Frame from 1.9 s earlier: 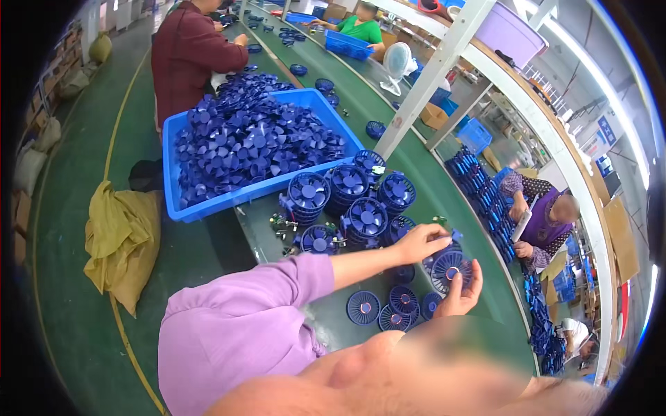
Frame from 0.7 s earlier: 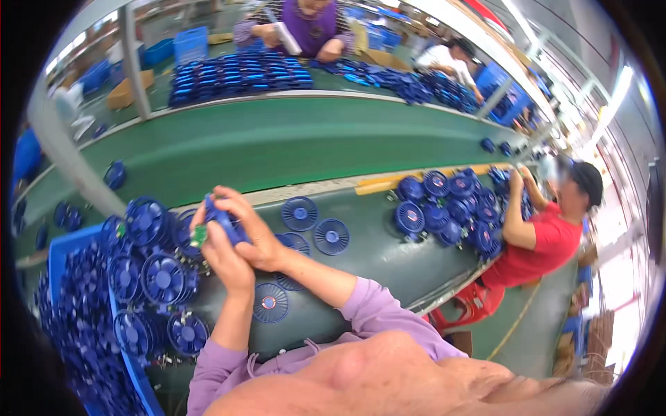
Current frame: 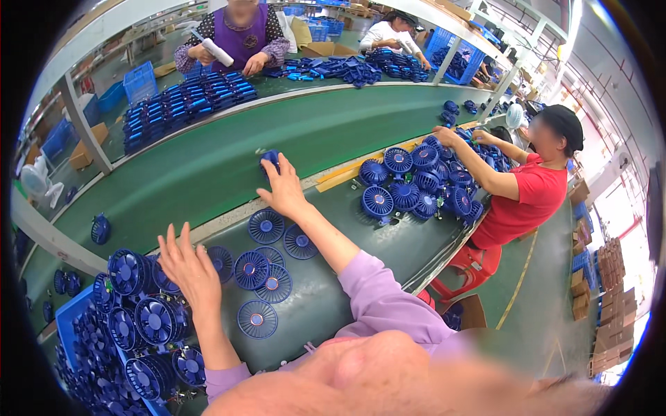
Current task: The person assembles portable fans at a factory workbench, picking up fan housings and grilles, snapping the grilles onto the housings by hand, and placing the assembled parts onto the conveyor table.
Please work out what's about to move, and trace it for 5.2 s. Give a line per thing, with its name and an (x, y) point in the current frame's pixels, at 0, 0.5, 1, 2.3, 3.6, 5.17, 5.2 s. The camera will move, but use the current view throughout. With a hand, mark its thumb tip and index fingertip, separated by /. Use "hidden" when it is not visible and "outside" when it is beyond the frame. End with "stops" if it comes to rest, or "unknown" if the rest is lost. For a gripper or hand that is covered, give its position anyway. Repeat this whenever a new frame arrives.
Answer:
blue fan housing: (272, 163) (298, 154) stops
round blue fan grille: (272, 160) (299, 149) stops
blue fan housing: (164, 272) (176, 269) (168, 241) (198, 238) (325, 150) stops
round blue fan grille: (266, 226) (260, 232) (276, 229) (205, 237) (330, 146) stops
blue fan housing: (216, 264) (216, 264) (216, 264) hidden (187, 269) (200, 238) (200, 235)
round blue fan grille: hidden hidden hidden hidden (205, 275) (206, 239) (205, 237)
left hand: (196, 249)/(185, 226) (161, 258)/(155, 241) (143, 234)/(137, 224) (194, 237)/(182, 224) (182, 253)/(182, 245) (206, 231)/(189, 218) (207, 231)/(189, 218)
right hand: (260, 193)/(266, 160) (252, 248)/(246, 219) (263, 225)/(268, 205) (219, 253)/(197, 214) (234, 273)/(216, 245) (216, 214)/(196, 221) (216, 214)/(197, 221)

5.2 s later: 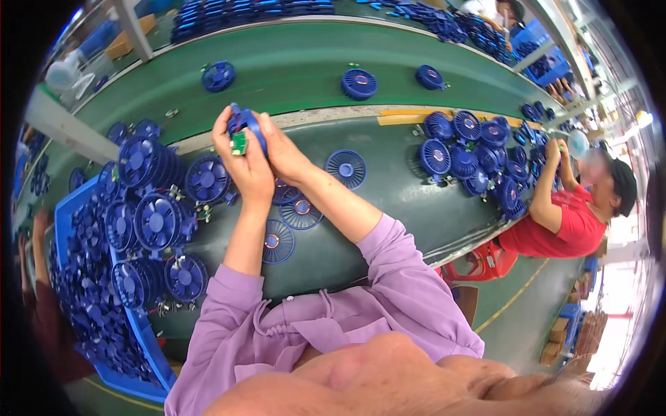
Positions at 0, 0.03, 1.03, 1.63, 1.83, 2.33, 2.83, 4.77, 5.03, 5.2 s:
blue fan housing: (241, 132) (240, 130) (307, 77) (416, 86) stops
round blue fan grille: (253, 132) (251, 129) (307, 73) (419, 82) stops
blue fan housing: (218, 76) (218, 76) (237, 70) (266, 79) (263, 71) (257, 124) (256, 123) (375, 86) stops
round blue fan grille: (285, 188) (285, 188) (285, 188) (283, 184) (288, 116) (261, 128) (266, 123) (377, 82) stops
blue fan housing: (147, 131) (147, 131) (147, 131) (147, 131) (147, 131) (147, 131) (147, 131) (263, 108) (260, 137) (275, 135)
round blue fan grille: (346, 170) (346, 170) (346, 170) (346, 170) (346, 170) (346, 170) (346, 170) (346, 103) (299, 120) (290, 127)
left hand: (247, 128)/(230, 110) (249, 128)/(231, 110) (255, 82)/(231, 70) (252, 72)/(246, 73) (244, 64)/(246, 68) (234, 114)/(253, 105) (233, 118)/(235, 96) (242, 94)/(242, 93) (234, 118)/(248, 109) (245, 114)/(264, 105)
right hand: (264, 113)/(237, 117) (264, 113)/(238, 117) (300, 88)/(325, 60) (287, 204)/(269, 175) (276, 138)/(283, 95) (252, 154)/(249, 113) (254, 146)/(259, 97) (363, 84)/(323, 80) (303, 93)/(292, 82) (290, 108)/(292, 94)

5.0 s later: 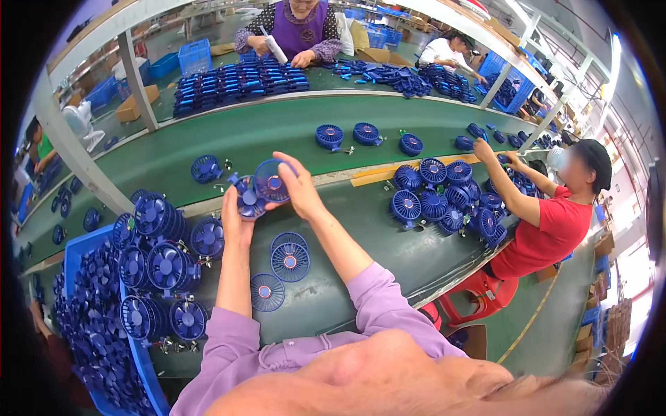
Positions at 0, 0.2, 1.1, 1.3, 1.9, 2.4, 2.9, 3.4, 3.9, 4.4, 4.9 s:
blue fan housing: (250, 198) (258, 193) (192, 225) (234, 203) (300, 151) stops
round blue fan grille: (274, 181) (269, 187) (201, 216) (240, 197) (297, 149) stops
blue fan housing: (206, 168) (206, 168) (206, 168) (206, 168) (222, 176) (247, 179) (223, 237) (211, 245) (207, 219) (272, 157) (272, 157)
round blue fan grille: (290, 262) (290, 262) (290, 262) (290, 262) (284, 264) (325, 191) (275, 179) (242, 219) (229, 205) (283, 150) (283, 150)
blue fan housing: hidden hidden (76, 253) (76, 253) (76, 253) (76, 253) (76, 253) (76, 253) (76, 253) (207, 183) (240, 163)
round blue fan grille: (289, 249) (289, 249) (289, 249) (289, 249) (289, 249) (289, 249) (289, 249) (289, 249) (289, 249) (289, 249) (283, 210)
left hand: (230, 186)/(241, 179) (239, 183)/(254, 176) (251, 182)/(245, 177) (264, 173)/(255, 169) (247, 156)/(232, 149) (262, 167)/(247, 152) (250, 191)/(260, 184) (247, 189)/(260, 186) (253, 205)/(240, 195) (235, 167)/(232, 148) (229, 152)/(220, 153)
right hand: (282, 163)/(274, 154) (274, 177)/(276, 165) (265, 192)/(258, 171) (281, 165)/(280, 151) (298, 274)/(276, 245) (340, 168)/(315, 163) (277, 182)/(272, 156) (249, 229)/(247, 183) (258, 200)/(251, 183) (293, 209)/(289, 178) (281, 229)/(277, 192)

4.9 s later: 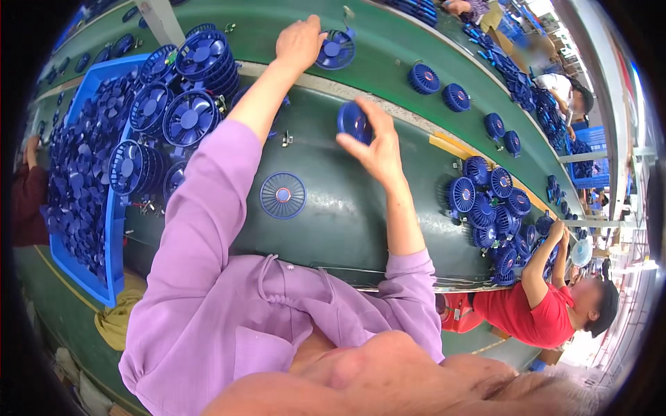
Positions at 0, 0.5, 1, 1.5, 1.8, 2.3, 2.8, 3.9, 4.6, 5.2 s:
blue fan housing: (334, 50) (301, 94) (252, 53) (255, 41) (263, 65) (260, 67) (421, 160) stops
round blue fan grille: (354, 124) (319, 96) (329, 80) (335, 81) (338, 86) (324, 77) (464, 127) stops
blue fan housing: (252, 108) (252, 108) (252, 108) (252, 108) (252, 108) (252, 108) (252, 108) (300, 109) (278, 96) (244, 105)
round blue fan grille: (283, 194) (283, 194) (283, 194) (283, 194) (283, 194) (283, 194) (283, 194) (342, 118) (307, 85) (277, 94)
left hand: (323, 34)/(313, 29) (302, 67)/(330, 72) (318, 75)/(326, 69) (332, 85)/(331, 75) (351, 101)/(343, 84) (333, 83)/(325, 70) (284, 96)/(299, 90) (296, 72)/(290, 63) (314, 70)/(316, 49) (333, 79)/(313, 41)
right hand: (339, 141)/(358, 101) (307, 109)/(331, 69) (334, 100)/(352, 66) (349, 96)/(349, 69) (372, 89)/(338, 84) (343, 88)/(339, 71) (312, 182)/(311, 144) (322, 127)/(352, 80) (325, 95)/(343, 63) (352, 93)/(345, 61)

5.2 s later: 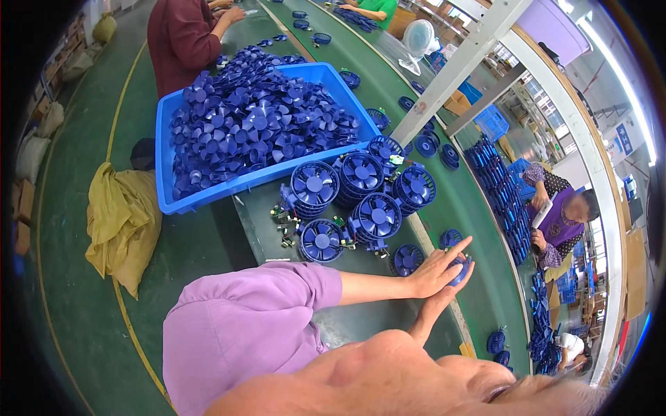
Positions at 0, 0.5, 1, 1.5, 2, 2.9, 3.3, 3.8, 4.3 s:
blue fan housing: (455, 268) (455, 269) (476, 294) (492, 308) stops
round blue fan grille: (459, 271) (459, 272) (479, 295) (495, 307) stops
blue fan housing: (451, 241) (451, 241) (451, 241) (451, 241) (483, 270) (449, 233) (441, 246) (445, 250) (456, 254)
round blue fan grille: hidden hidden hidden hidden hidden (449, 189) (456, 247) (445, 252) (454, 256)
left hand: (457, 270)/(466, 240) (449, 285)/(463, 259) (430, 315)/(437, 313) (419, 304)/(426, 301) (430, 270)/(429, 265) (424, 236)/(441, 241) (435, 239)/(443, 244) (435, 232)/(443, 240) (450, 262)/(455, 239)
right hand: (459, 286)/(465, 262) (464, 276)/(468, 266) (456, 288)/(475, 284) (447, 280)/(465, 275) (445, 269)/(464, 262) (439, 199)/(448, 197) (463, 245)/(463, 241) (435, 261)/(451, 240) (461, 264)/(440, 246)

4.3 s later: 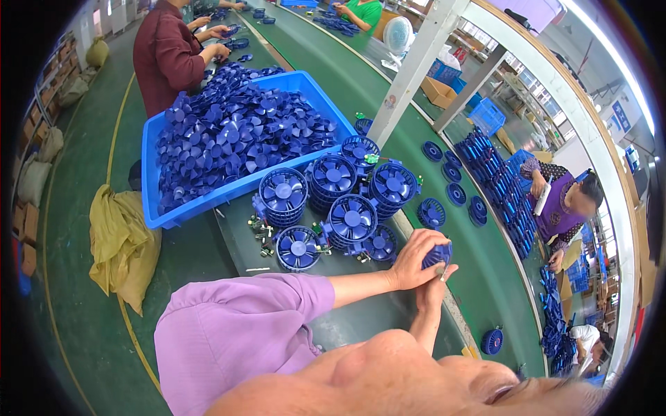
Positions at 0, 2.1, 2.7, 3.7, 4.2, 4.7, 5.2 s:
blue fan housing: (435, 255) (517, 309) stops
round blue fan grille: (440, 257) (520, 308) stops
blue fan housing: (431, 213) (436, 247) (390, 310) (388, 314) (390, 311) stops
blue fan housing: hidden (417, 214) (404, 265) stops
stack of blue fan grilles: (477, 210) (492, 236) hidden hidden (388, 365) stops
stack of blue fan grilles: (456, 194) (456, 194) (486, 240) (433, 316) stops
stack of blue fan grilles: (453, 160) (453, 160) (453, 160) (479, 208) (474, 229) (454, 274) (458, 268)
stack of blue fan grilles: (432, 152) (432, 152) (432, 152) (432, 152) (432, 152) (469, 228) (472, 257)
left hand: (441, 264)/(445, 238) (435, 231)/(438, 230) (398, 295)/(407, 295) (393, 304)/(399, 304) (396, 303)/(400, 302) stops
right hand: (456, 265)/(433, 248) (477, 232)/(492, 230) (463, 238)/(478, 228) (471, 212)/(480, 210) (467, 241)/(475, 233) (452, 237)/(463, 233) (446, 275)/(466, 259)

